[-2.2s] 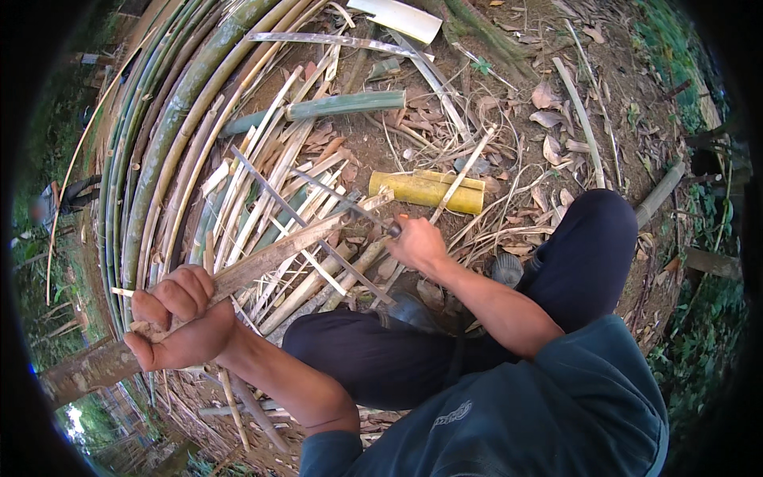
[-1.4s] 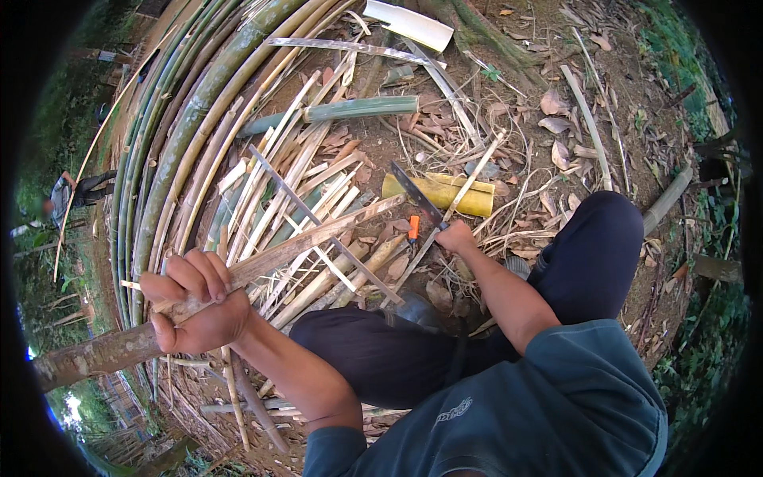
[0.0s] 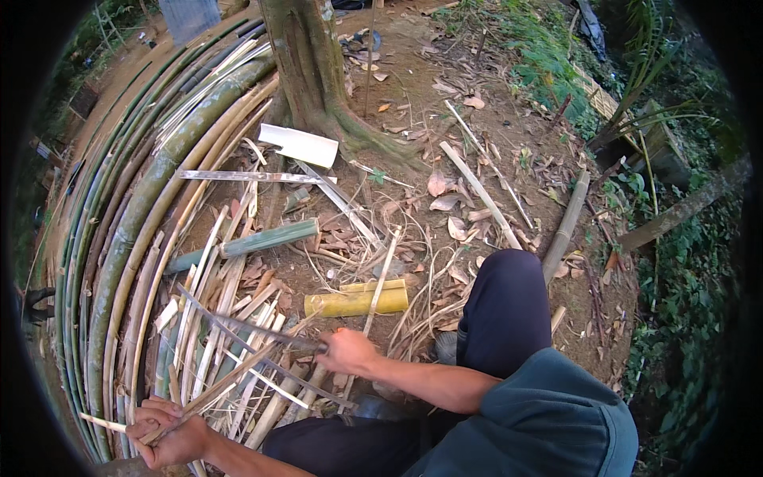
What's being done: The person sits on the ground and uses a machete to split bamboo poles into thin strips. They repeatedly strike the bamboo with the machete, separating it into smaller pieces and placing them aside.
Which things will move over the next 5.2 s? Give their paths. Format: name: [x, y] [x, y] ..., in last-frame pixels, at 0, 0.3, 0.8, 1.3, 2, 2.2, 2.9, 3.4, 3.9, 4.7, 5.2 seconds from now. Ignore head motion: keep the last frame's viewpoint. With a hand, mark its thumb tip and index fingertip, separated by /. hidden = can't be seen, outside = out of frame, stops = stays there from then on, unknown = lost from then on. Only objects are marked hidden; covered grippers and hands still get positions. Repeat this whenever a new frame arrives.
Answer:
machete with perforated blade: [280, 336] [319, 312] [325, 324] [317, 317] [344, 303] [310, 323] [285, 334] [297, 340] [320, 320] [328, 309] [350, 328]
flat bamboo slat: [238, 373] [237, 375] [232, 380] [223, 370] [229, 378] [229, 386] [221, 400] [223, 406] [231, 401] [236, 420] [294, 419]
left hand: [136, 435]/[154, 427] [137, 439]/[158, 430] [135, 446]/[158, 436] [129, 440]/[155, 428] [126, 444]/[149, 434] [132, 433]/[149, 423] [137, 458]/[159, 448] [149, 466]/[163, 449] [154, 466]/[174, 456] outside/[192, 473] outside
right hand: [318, 355]/[330, 347] [340, 343]/[351, 337] [353, 347]/[361, 339] [340, 336]/[348, 329] [368, 332]/[375, 328] [340, 347]/[348, 341] [329, 357]/[331, 349] [334, 364]/[333, 352] [351, 349]/[354, 341] [361, 315]/[367, 300] [387, 329]/[389, 318]

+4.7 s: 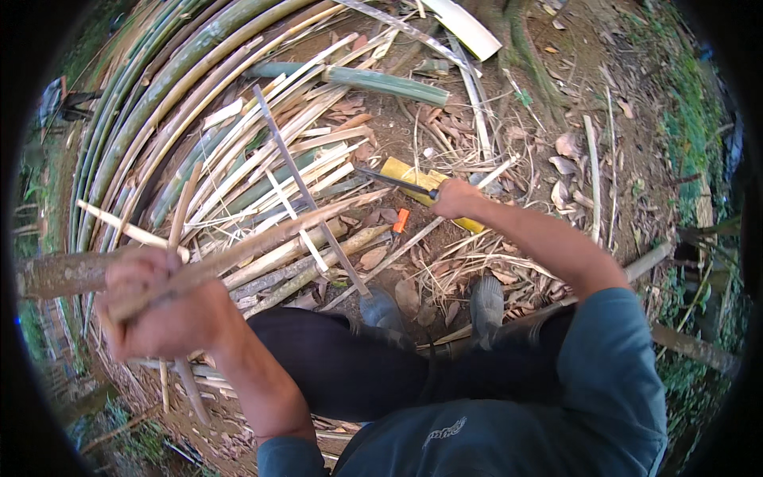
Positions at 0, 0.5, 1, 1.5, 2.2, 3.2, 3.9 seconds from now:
machete with perforated blade: [403, 185] [413, 216] [410, 225] [449, 205] [480, 253] [449, 188] [447, 223]
flat bamboo slat: [253, 248] [314, 280] [319, 280] [334, 270] [355, 298] [336, 280] [342, 291]
long thin pale bamboo strip: [429, 228] [429, 228] [429, 228] [429, 228] [429, 228] [387, 202] [388, 190]
left hand: [107, 303]/[146, 304] [157, 390]/[185, 377] [168, 392]/[196, 388] [146, 386]/[179, 394] [164, 347]/[199, 358] [159, 408]/[187, 395] [163, 390]/[201, 392]
right hand: [434, 210]/[446, 199] [449, 239]/[456, 230] [453, 248]/[460, 242] [481, 240]/[487, 239] [510, 279]/[520, 266] [480, 194]/[495, 189] [488, 250]/[500, 250]

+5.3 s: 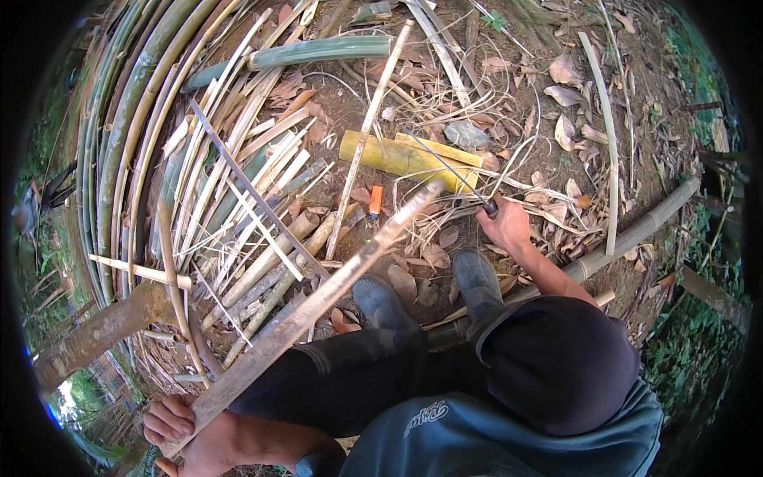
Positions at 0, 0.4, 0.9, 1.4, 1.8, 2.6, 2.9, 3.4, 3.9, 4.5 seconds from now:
machete with perforated blade: [457, 174] [424, 178] [360, 234] [382, 198] [452, 172] [460, 171] [455, 185] [468, 187] [416, 228] [460, 182]
flat bamboo slat: [312, 310] [301, 298] [315, 286] [323, 274] [328, 267] [322, 290] [340, 303] [317, 321] [326, 317] [319, 306]
left hand: [157, 458]/[164, 443] [143, 451]/[161, 437] [144, 447]/[177, 443] [143, 446]/[183, 445] [133, 430]/[177, 432] [150, 447]/[187, 444] [168, 475]/[174, 468] [162, 441]/[147, 415] [146, 464]/[180, 464] [127, 398]/[160, 396]
right hand: [482, 211]/[494, 211] [471, 223]/[479, 215] [444, 243]/[446, 224] [451, 225]/[459, 215] [476, 205]/[483, 203] [496, 205]/[506, 200] [492, 225]/[502, 220] [500, 226]/[511, 226] [476, 252]/[479, 239] [495, 219]/[505, 205]

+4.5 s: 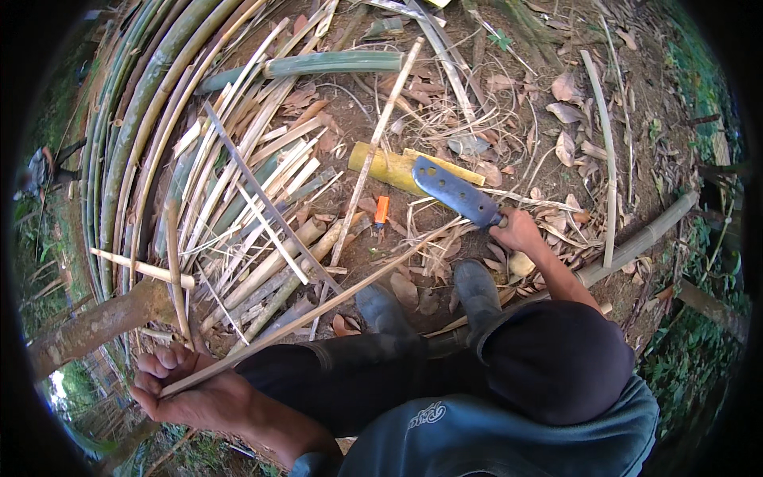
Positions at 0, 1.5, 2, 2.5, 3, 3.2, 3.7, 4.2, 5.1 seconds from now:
machete with perforated blade: [460, 196] [468, 193] [460, 194] [495, 157] [126, 296] [197, 283] [315, 195] [326, 200] [404, 155]
flat bamboo slat: [324, 308] [385, 216] [249, 274] [227, 309] [212, 391] [186, 360] [238, 298] [249, 290] [270, 279]
left hand: [128, 389]/[163, 390] [303, 387]/[279, 326] [134, 402]/[125, 366] [150, 428]/[141, 383] [170, 464]/[145, 399] [156, 438]/[130, 372] [135, 420]/[128, 389] [143, 445]/[136, 399] [154, 448]/[134, 391]
right hand: [494, 231]/[504, 218] [482, 120]/[456, 159] [506, 235]/[516, 213] [544, 244]/[555, 223] [395, 350]/[365, 286] [411, 321]/[389, 268] [408, 258]/[407, 229] [422, 240]/[421, 209] [449, 197]/[455, 185]

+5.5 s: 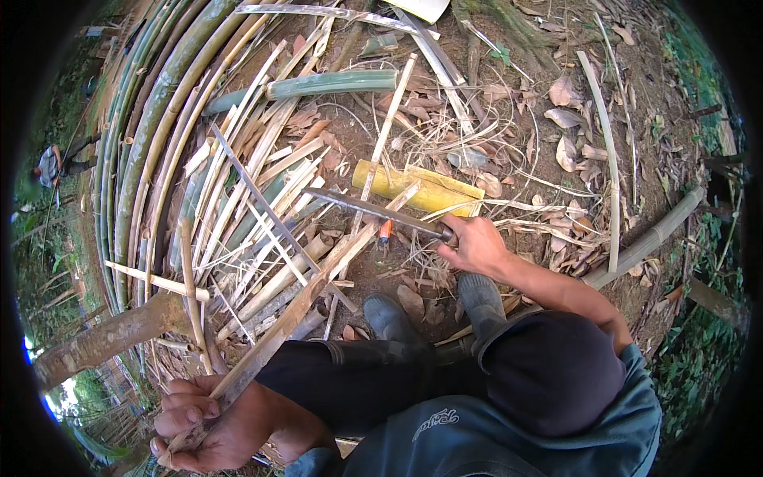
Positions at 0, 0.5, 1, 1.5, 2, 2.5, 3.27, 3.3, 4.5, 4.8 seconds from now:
machete with perforated blade: [384, 213] [367, 239] [371, 235] [345, 264] [331, 306] [348, 288] [368, 275] [370, 268] [429, 198] [425, 204]
flat bamboo slat: [298, 310] [321, 323] [319, 319] [298, 316] [322, 340] [325, 331] [324, 322] [326, 323] [332, 323] [334, 320]
left hand: [179, 463]/[169, 434] [180, 445]/[194, 428] outside [166, 455]/[197, 451] outside outside outside outside outside outside
right hand: [443, 243]/[449, 227] [433, 270]/[439, 251] [441, 263]/[443, 246] [425, 274]/[433, 259] [428, 287]/[425, 271] [440, 269]/[438, 251] [442, 270]/[448, 253] [443, 270]/[448, 253] [471, 231]/[476, 223] [465, 237]/[470, 228]

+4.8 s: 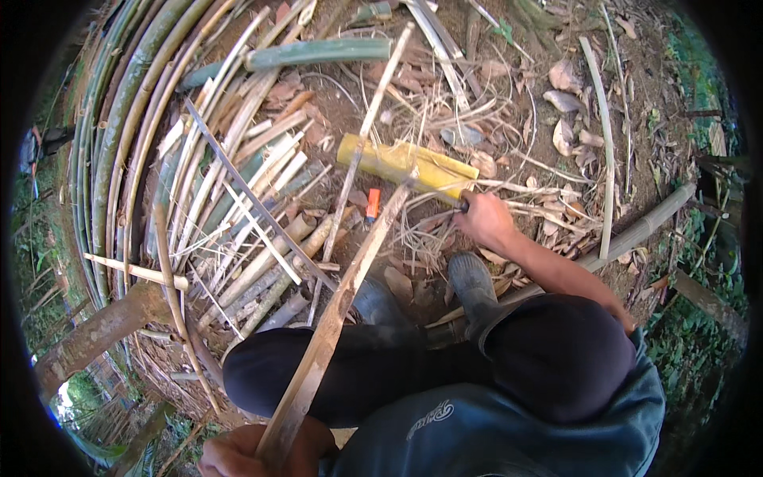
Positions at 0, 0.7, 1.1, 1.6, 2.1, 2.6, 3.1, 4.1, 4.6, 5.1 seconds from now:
machete with perforated blade: [417, 181] [396, 201] [359, 262] [387, 201] [432, 174] [399, 191] [387, 201] [443, 194] [465, 187] [443, 186]
flat bamboo slat: [331, 324] [319, 298] [307, 309] [326, 312] [322, 290] [351, 275] [356, 249] [315, 226] [319, 291] [324, 265]
left hand: outside outside outside/[186, 471] [154, 469]/[153, 434] [159, 432]/[160, 428] [143, 464]/[113, 453] [114, 464]/[83, 387] unknown
right hand: [459, 217]/[463, 208] [451, 228]/[459, 217] [440, 257]/[435, 239] [439, 233]/[444, 221] [469, 222]/[473, 213] [463, 233]/[465, 220] [455, 232]/[458, 215] [486, 240]/[491, 231] [493, 232]/[500, 231] [481, 233]/[486, 226]

